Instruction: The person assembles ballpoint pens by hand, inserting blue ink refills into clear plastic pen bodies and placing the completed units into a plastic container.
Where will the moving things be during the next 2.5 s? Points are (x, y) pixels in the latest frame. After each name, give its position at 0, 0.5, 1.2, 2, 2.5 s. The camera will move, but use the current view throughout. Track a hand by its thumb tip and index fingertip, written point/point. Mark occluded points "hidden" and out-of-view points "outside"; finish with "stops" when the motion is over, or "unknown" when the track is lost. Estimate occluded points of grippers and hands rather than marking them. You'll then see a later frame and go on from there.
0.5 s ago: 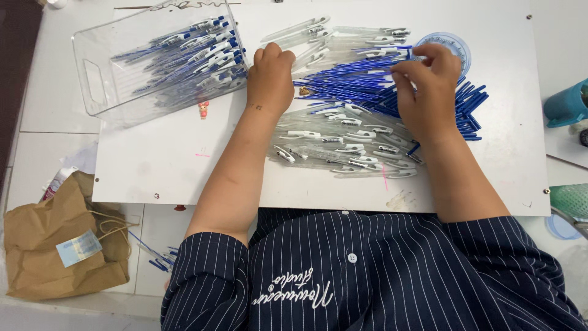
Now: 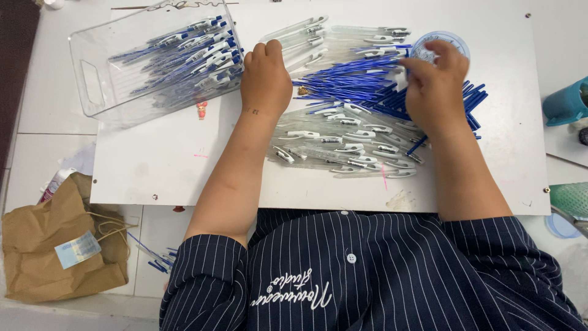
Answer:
clear pen barrel with white clip: (301, 48) (318, 40) (336, 45) (359, 70) (360, 70)
left hand: (270, 71)/(278, 60) (292, 54)/(288, 60) (306, 61)/(309, 61) (323, 71)/(332, 67) (323, 71)/(334, 68)
right hand: (417, 72)/(400, 62) (428, 63)/(432, 60) (435, 61)/(434, 59) (393, 75)/(392, 69) (401, 74)/(393, 71)

